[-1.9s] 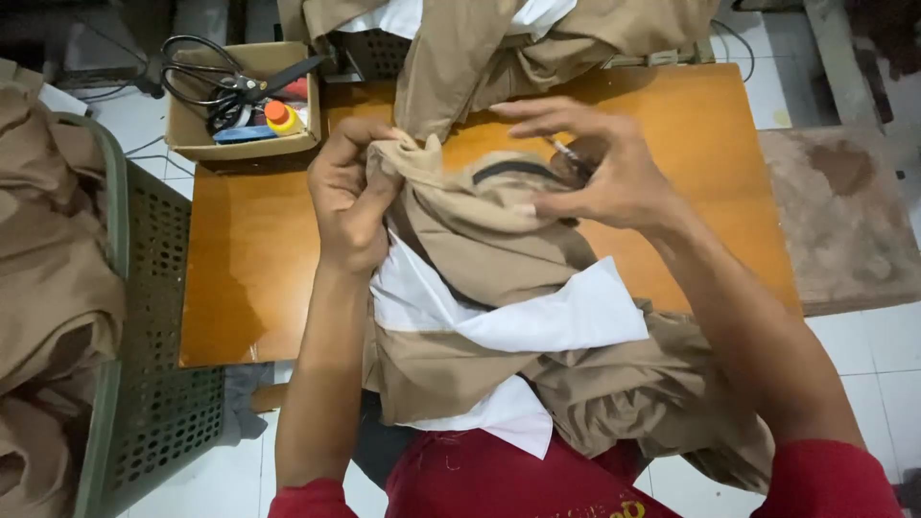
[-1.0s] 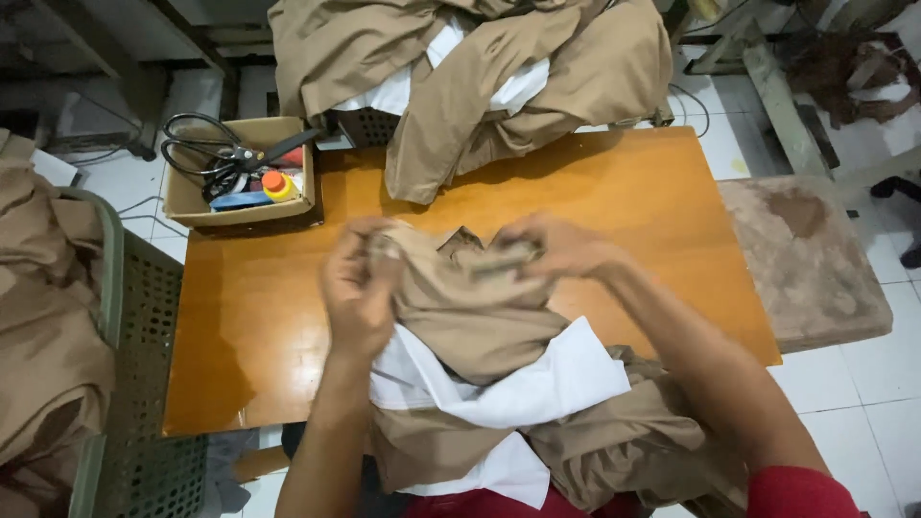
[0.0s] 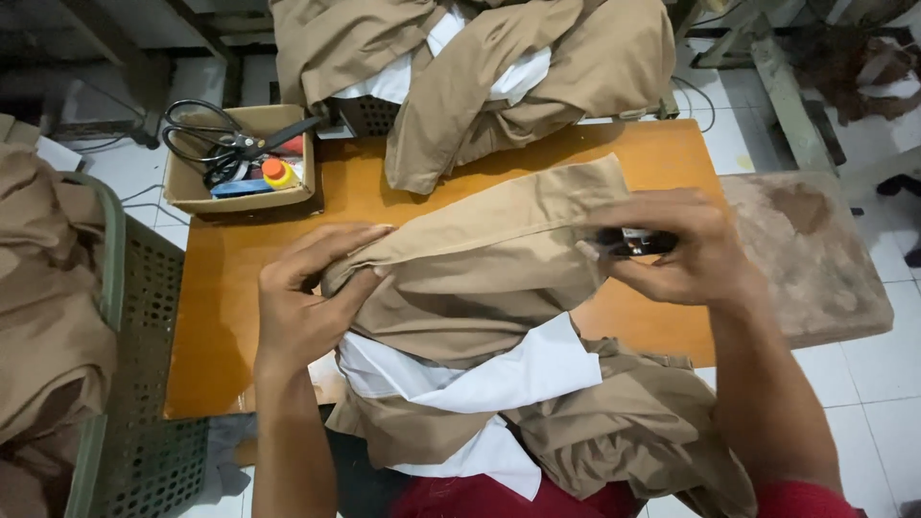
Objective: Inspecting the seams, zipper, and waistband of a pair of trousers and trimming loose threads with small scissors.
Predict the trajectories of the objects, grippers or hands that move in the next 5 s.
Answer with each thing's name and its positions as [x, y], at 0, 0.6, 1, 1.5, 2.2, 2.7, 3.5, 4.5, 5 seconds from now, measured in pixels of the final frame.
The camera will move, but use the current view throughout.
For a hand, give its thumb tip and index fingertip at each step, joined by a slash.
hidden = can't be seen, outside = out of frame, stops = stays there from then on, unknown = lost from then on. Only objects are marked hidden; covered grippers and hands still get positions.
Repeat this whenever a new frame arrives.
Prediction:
khaki trousers with white pocket linings: [482, 324] [486, 329] [488, 340] [491, 342] [501, 352] [504, 353] [501, 338] [485, 332] [481, 327]
small black thread snips: [636, 242] [645, 234] [678, 234] [657, 221] [591, 305] [604, 323] [609, 327] [550, 384] [539, 369]
left hand: [391, 263]/[385, 231] [390, 274]/[393, 255] [380, 281]/[389, 264] [392, 301]/[412, 289] [420, 332]/[440, 312] [500, 385]/[491, 375] [485, 377]/[480, 352] [460, 374]/[484, 346] [461, 369]/[484, 335]
right hand: [598, 239]/[581, 220] [602, 236]/[602, 211] [614, 245]/[617, 233] [612, 215]/[611, 226] [546, 317]/[559, 314] [553, 342]/[561, 354] [562, 332]/[576, 341] [537, 396]/[529, 333] [512, 374]/[517, 329]

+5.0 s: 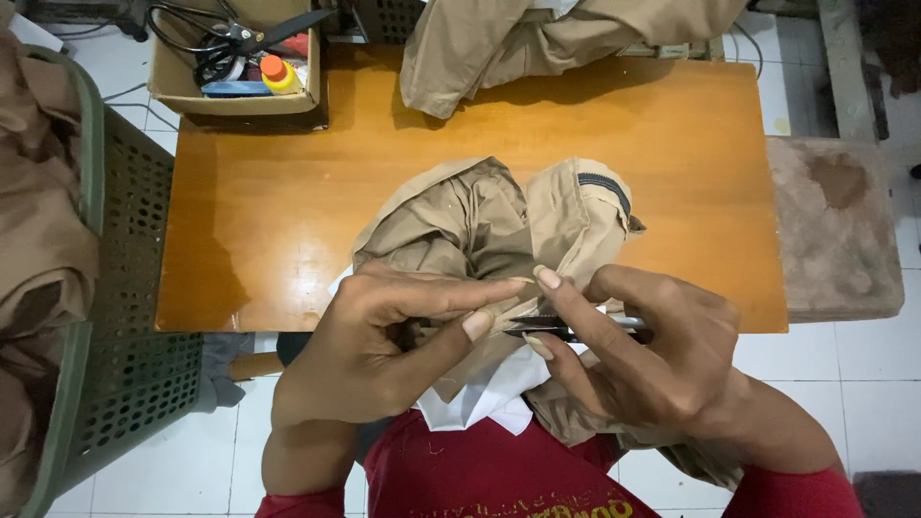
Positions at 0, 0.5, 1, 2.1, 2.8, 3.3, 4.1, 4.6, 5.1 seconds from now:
small black thread snips: [568, 327] [561, 321] [561, 321] [558, 371] [581, 433] [483, 440] [611, 294] [573, 345] [562, 345]
left hand: [483, 318]/[514, 283] [483, 313]/[514, 260] [491, 316]/[518, 257] [497, 300]/[521, 224] [453, 253]/[477, 226] [464, 264]/[465, 231] [493, 326]/[491, 303] [495, 320]/[496, 313] [504, 327]/[504, 313]
right hand: [536, 329]/[550, 279] [536, 322]/[552, 277] [537, 326]/[551, 276] [533, 391]/[541, 319] [585, 402]/[543, 417] [478, 446]/[439, 431] [548, 302]/[558, 280] [551, 349]/[568, 300] [536, 353]/[573, 311]

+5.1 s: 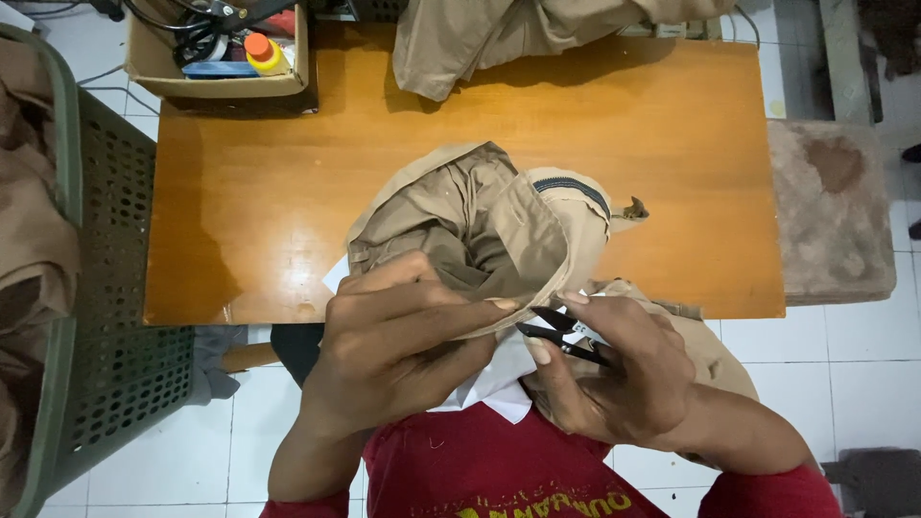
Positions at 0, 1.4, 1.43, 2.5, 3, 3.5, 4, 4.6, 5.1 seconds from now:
small black thread snips: [568, 337] [585, 319] [585, 331] [536, 319] [580, 350] [593, 320] [640, 328] [584, 311] [611, 269]
left hand: [512, 321]/[512, 306] [501, 328]/[503, 298] [500, 326]/[503, 298] [505, 320]/[511, 295] [499, 321]/[504, 297] [520, 317]/[522, 288] [515, 309]/[518, 295] [496, 301]/[505, 282] [483, 306]/[489, 290]
right hand: [542, 345]/[581, 302] [577, 332]/[597, 299] [572, 342]/[590, 307] [536, 337]/[553, 321] [531, 342]/[573, 294] [550, 298]/[563, 292] [588, 310]/[595, 316] [534, 309]/[533, 284] [561, 295]/[557, 273]

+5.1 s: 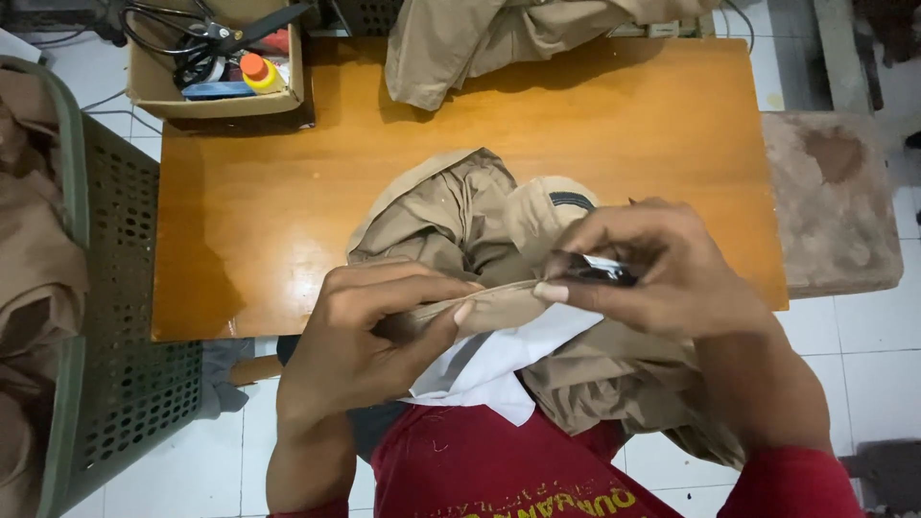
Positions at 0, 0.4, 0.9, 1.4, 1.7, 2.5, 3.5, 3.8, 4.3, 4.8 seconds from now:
small black thread snips: [597, 269] [647, 304] [646, 301] [624, 330] [588, 363] [652, 399] [554, 333] [553, 334] [554, 343] [536, 340]
left hand: [472, 311]/[477, 294] [504, 338]/[500, 306] [512, 350]/[510, 325] [510, 348]/[513, 323] [514, 347]/[517, 328] [513, 339]/[515, 319] [512, 335]/[504, 300] [514, 335]/[510, 300] [502, 345]/[500, 302] [501, 337]/[498, 306]
right hand: [550, 297]/[545, 275] [571, 325]/[591, 292] [576, 316]/[601, 300] [555, 347]/[575, 295] [583, 353]/[549, 316] [609, 375]/[605, 368] [534, 333]/[556, 296] [533, 339]/[555, 296] [549, 361]/[558, 321] [544, 359]/[551, 328]

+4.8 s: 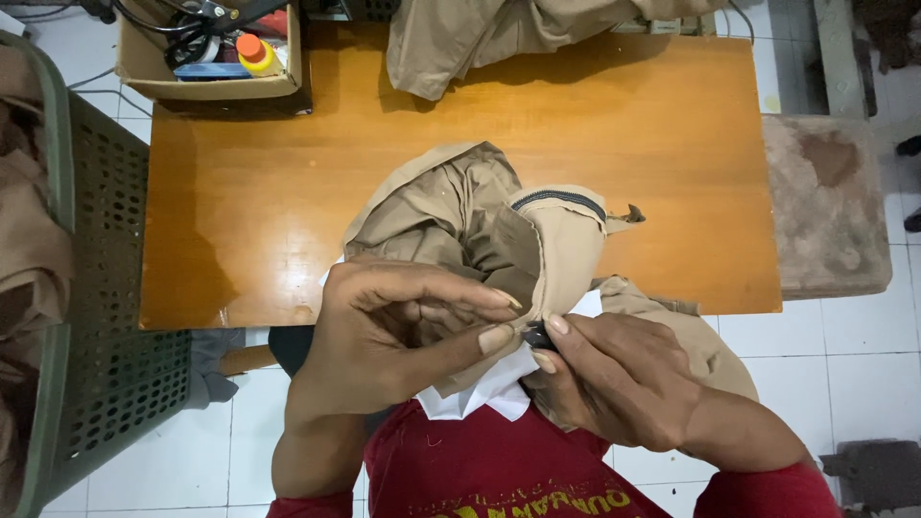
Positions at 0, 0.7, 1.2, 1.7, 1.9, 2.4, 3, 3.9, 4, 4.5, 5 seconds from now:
small black thread snips: [541, 337] [540, 333] [568, 340] [583, 263] [612, 284] [662, 319] [656, 333] [565, 346] [559, 345] [536, 335] [532, 334]
left hand: [508, 334]/[507, 302] [509, 336]/[508, 300] [509, 334]/[508, 302] [495, 352]/[505, 328] [491, 327]/[488, 289] [511, 346]/[504, 323] [515, 340]/[518, 314] [527, 326]/[515, 308] stops
right hand: [548, 357]/[557, 326] [548, 347]/[559, 329] [557, 359]/[566, 314] [557, 308]/[546, 288] [563, 320]/[570, 289] [592, 327]/[617, 297] [592, 326]/[625, 307] [551, 352]/[563, 319] [555, 366]/[559, 320] [539, 364]/[545, 325] [542, 357]/[547, 328]

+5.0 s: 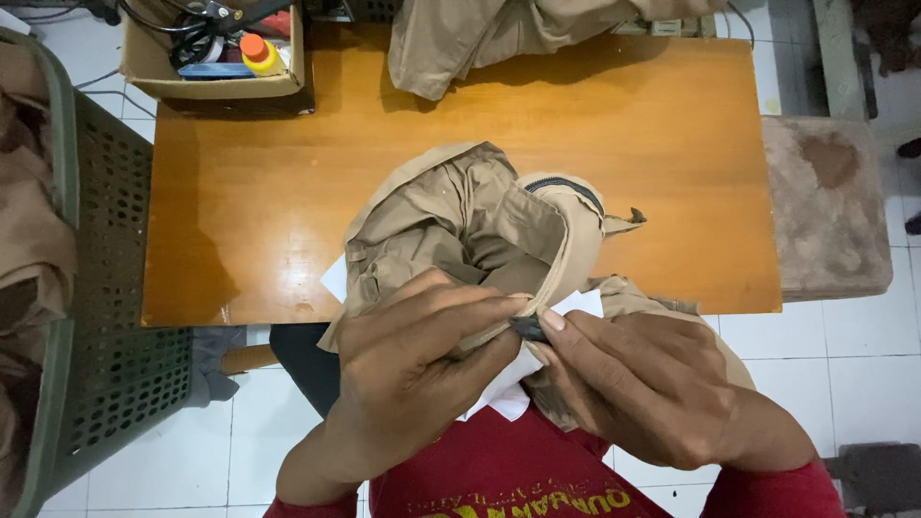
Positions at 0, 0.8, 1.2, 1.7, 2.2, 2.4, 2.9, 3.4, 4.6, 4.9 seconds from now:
khaki trousers with white pocket linings: [511, 273] [513, 275] [511, 275] [512, 273] [511, 271] [514, 272] [514, 274] [506, 272] [536, 261] [537, 265]
small black thread snips: [532, 329] [534, 332] [533, 331] [532, 327] [583, 316] [571, 322] [607, 300] [587, 281] [585, 310] [580, 315]
left hand: [530, 320]/[517, 303] [535, 326]/[523, 301] [533, 323]/[523, 299] [533, 322]/[523, 293] [516, 308]/[503, 286] [519, 316]/[507, 295] [527, 327]/[511, 315] [514, 313]/[499, 338] [517, 282]/[518, 280] [518, 296]/[519, 299]
right hand: [542, 353]/[547, 323] [541, 359]/[544, 322] [543, 358]/[545, 321] [546, 348]/[547, 322] [576, 323]/[589, 300] [559, 326]/[577, 299] [583, 316]/[597, 258] [536, 305]/[539, 231] [546, 303]/[584, 249] [553, 312]/[594, 265]

